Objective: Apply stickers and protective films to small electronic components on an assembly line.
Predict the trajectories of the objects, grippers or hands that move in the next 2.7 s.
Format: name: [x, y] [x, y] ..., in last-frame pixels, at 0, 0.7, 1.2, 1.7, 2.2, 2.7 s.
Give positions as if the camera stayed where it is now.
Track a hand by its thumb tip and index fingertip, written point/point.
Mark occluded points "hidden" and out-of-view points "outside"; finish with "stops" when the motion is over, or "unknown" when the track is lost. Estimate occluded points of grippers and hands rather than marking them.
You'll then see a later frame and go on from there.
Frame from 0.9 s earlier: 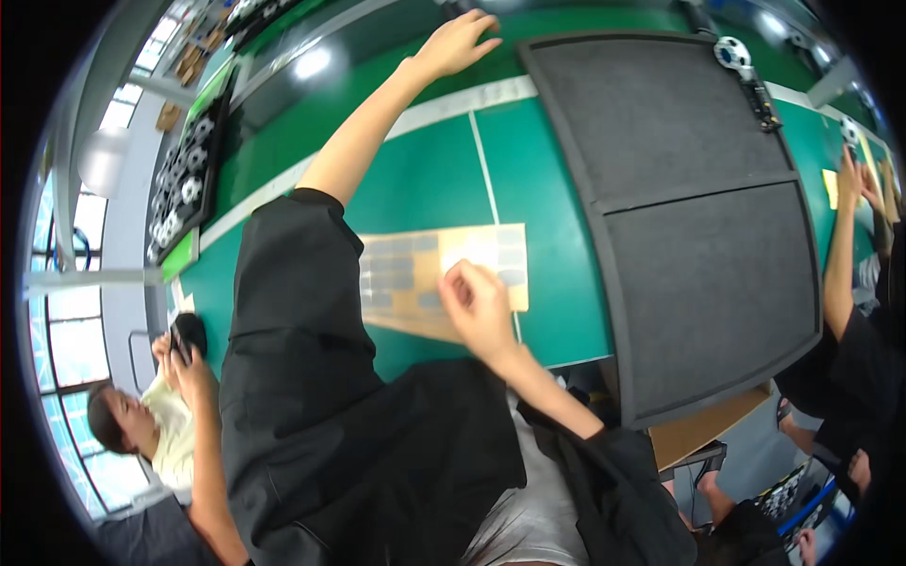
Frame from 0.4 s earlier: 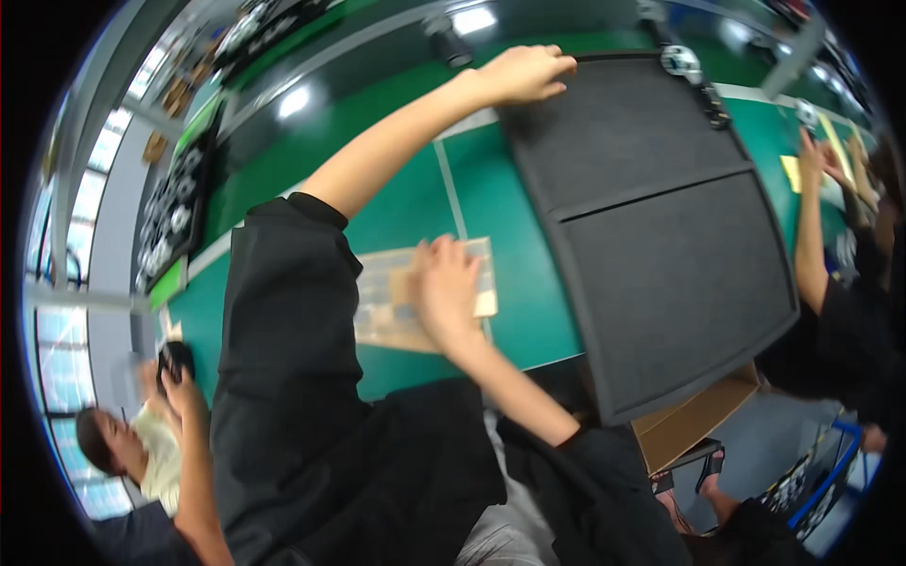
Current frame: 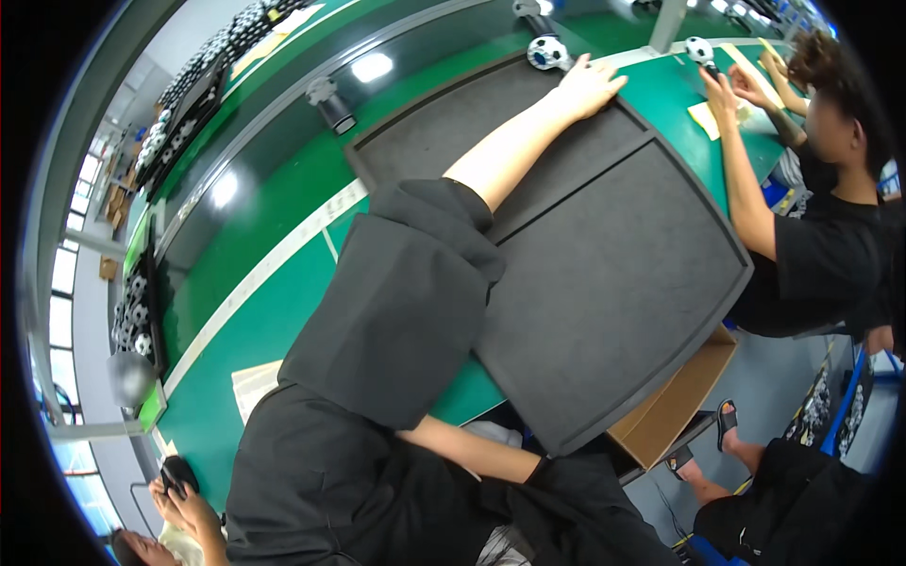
black handheld device with soccer-ball head: [561, 61] [245, 446] [307, 557] outside hidden outside
left hand: [596, 96]/[612, 82] [214, 410]/[205, 381] [307, 551]/[303, 527] unknown
right hand: [354, 391]/[338, 361] [339, 418]/[329, 402] [328, 430]/[329, 426] unknown

